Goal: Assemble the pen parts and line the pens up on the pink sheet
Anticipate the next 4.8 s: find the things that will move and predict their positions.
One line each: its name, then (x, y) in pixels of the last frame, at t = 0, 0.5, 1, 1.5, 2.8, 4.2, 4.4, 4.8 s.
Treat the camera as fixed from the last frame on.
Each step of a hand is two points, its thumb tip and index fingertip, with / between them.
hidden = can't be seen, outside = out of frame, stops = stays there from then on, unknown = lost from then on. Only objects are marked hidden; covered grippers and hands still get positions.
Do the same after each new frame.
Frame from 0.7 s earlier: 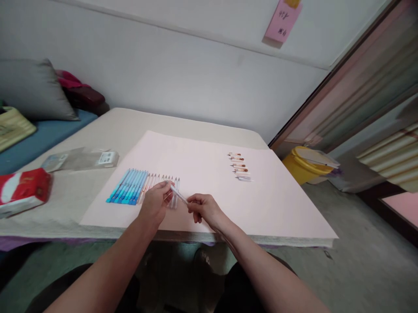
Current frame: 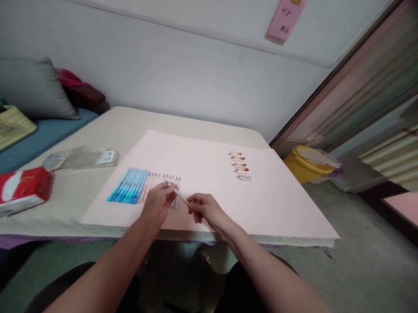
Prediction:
pale lavender pen: (182, 197) (184, 193) (183, 194) (183, 193) (182, 191) stops
thin white pen refill: (246, 180) (246, 180) (246, 180) (246, 180) (246, 180) (246, 180) (243, 180) (236, 180)
left hand: (177, 185)/(175, 185) (171, 184)/(165, 180) (167, 183)/(159, 180) (166, 183)/(159, 179) (167, 184)/(162, 180) (194, 197)/(193, 204) (197, 196)/(196, 205) (207, 202)/(204, 208)
right hand: (188, 205)/(186, 204) (189, 206)/(189, 206) (188, 203)/(184, 198) (187, 210)/(184, 203) (185, 206)/(180, 200) (204, 191)/(203, 185) (227, 178)/(225, 175) (249, 181)/(249, 174)

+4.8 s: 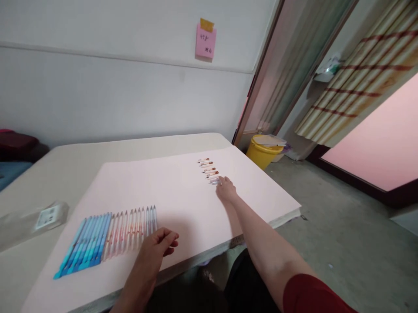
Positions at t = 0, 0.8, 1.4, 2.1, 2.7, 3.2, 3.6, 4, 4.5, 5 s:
pale lavender pen barrel: (215, 181) (199, 194) (169, 214) (169, 216) (164, 214) stops
thin white pen refill: (206, 190) (196, 194) (167, 215) (169, 216) (166, 216) (167, 215) (171, 213) (172, 217) (159, 219) (158, 224)
small clear pen tip: hidden hidden hidden hidden hidden (169, 235) (169, 236) (168, 236) (138, 221) (138, 219)
left hand: (177, 232)/(178, 238) (218, 216)/(218, 221) (178, 233)/(173, 229) (170, 238)/(165, 232) (169, 232)/(167, 231) (167, 228)/(165, 232) (166, 229)/(165, 232) (165, 230)/(164, 232) (137, 219)/(136, 219) (134, 218)/(134, 219)
right hand: (221, 185)/(219, 178) (205, 194)/(202, 194) (177, 215)/(178, 214) (183, 219)/(183, 219) (173, 231)/(178, 235) (176, 220)/(175, 226) (185, 213)/(183, 213) (185, 215)/(184, 217) (176, 224)/(178, 228) (178, 226)/(179, 230)

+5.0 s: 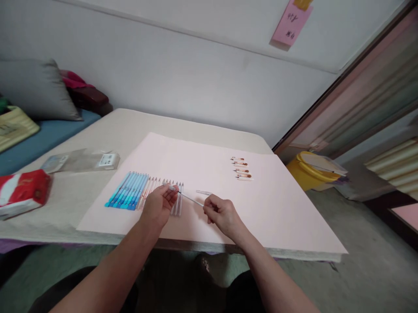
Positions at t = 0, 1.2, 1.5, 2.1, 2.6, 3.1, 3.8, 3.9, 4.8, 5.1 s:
pale lavender pen barrel: (204, 192) (204, 192) (204, 192) (205, 192) (198, 196) (196, 198) (190, 197) stops
thin white pen refill: (191, 199) (190, 201) (188, 201) (182, 194) (181, 193) (178, 190) (180, 193) (180, 192) hidden hidden
small clear pen tip: (173, 188) (178, 192) (177, 193) (168, 187) (163, 186) (161, 185) (170, 187) (171, 187) (174, 185) (175, 181)
left hand: (171, 186)/(171, 186) (187, 194)/(185, 195) (186, 195)/(181, 195) (176, 189)/(172, 188) (170, 186)/(166, 186) (170, 185)/(166, 186) (179, 189)/(177, 189) (180, 190)/(177, 190) (181, 188)/(180, 189) (182, 187)/(181, 185)
right hand: (207, 209)/(207, 212) (201, 210)/(200, 212) (198, 210)/(199, 211) (213, 195)/(211, 194) (205, 200)/(203, 199) (204, 203)/(202, 203) (201, 204)/(199, 206) (201, 205)/(198, 206) (198, 205)/(195, 205) (197, 207)/(195, 209)

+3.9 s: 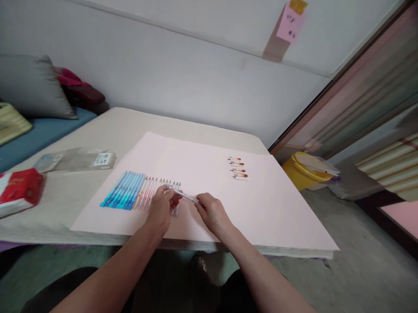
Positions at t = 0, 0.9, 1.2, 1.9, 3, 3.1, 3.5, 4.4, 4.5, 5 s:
pale lavender pen barrel: (187, 196) (187, 196) (186, 195) (182, 197) (181, 197) stops
left hand: (177, 189)/(174, 189) (178, 187)/(177, 187) (179, 185)/(178, 184) (174, 182)/(172, 180) (173, 183)/(165, 175) (173, 182)/(165, 175) (173, 183)/(165, 175) (170, 180)/(168, 181) stops
right hand: (198, 203)/(195, 204) (195, 204)/(192, 203) (193, 205)/(192, 208) (189, 208)/(188, 210) stops

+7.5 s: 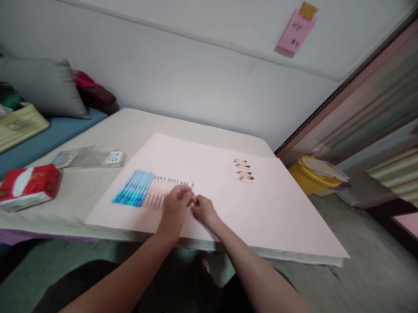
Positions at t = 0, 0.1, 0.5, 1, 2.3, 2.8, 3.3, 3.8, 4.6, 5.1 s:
thin white pen refill: (248, 181) (248, 181) (248, 181) (248, 181) (248, 181) (248, 181) (248, 181) (245, 180) (243, 183) (219, 192)
left hand: (194, 196)/(195, 195) (215, 226)/(217, 231) (214, 296)/(214, 275) (210, 290)/(214, 272) (208, 287)/(210, 265) (204, 271)/(209, 253) (205, 264)/(211, 248) stops
right hand: (196, 208)/(194, 206) (196, 208)/(195, 206) (194, 209)/(193, 206) (194, 209)/(191, 206) (197, 205)/(195, 200) (222, 194)/(219, 191) (252, 181)/(249, 180) (250, 182)/(248, 181) (247, 184)/(247, 185) (224, 202)/(223, 199)

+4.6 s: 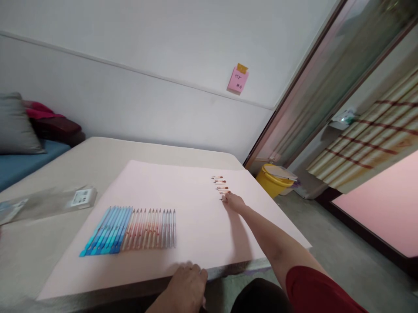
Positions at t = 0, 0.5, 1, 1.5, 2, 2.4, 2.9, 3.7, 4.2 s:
thin white pen refill: (223, 200) (203, 214) (204, 221) (209, 215) (209, 214) (212, 219) (211, 216) (200, 219) (200, 221)
left hand: (202, 301)/(204, 281) (200, 298)/(202, 282) (198, 293)/(199, 279) (196, 278)/(197, 269) (196, 281)/(198, 270) (195, 280)/(198, 269) stops
right hand: (227, 200)/(227, 200) (209, 224)/(208, 220) (203, 228)/(204, 226) (211, 218)/(210, 222) (212, 218)/(212, 219) (220, 215)/(221, 216) (218, 225)/(216, 224) (202, 224)/(203, 225) (224, 194)/(223, 194)

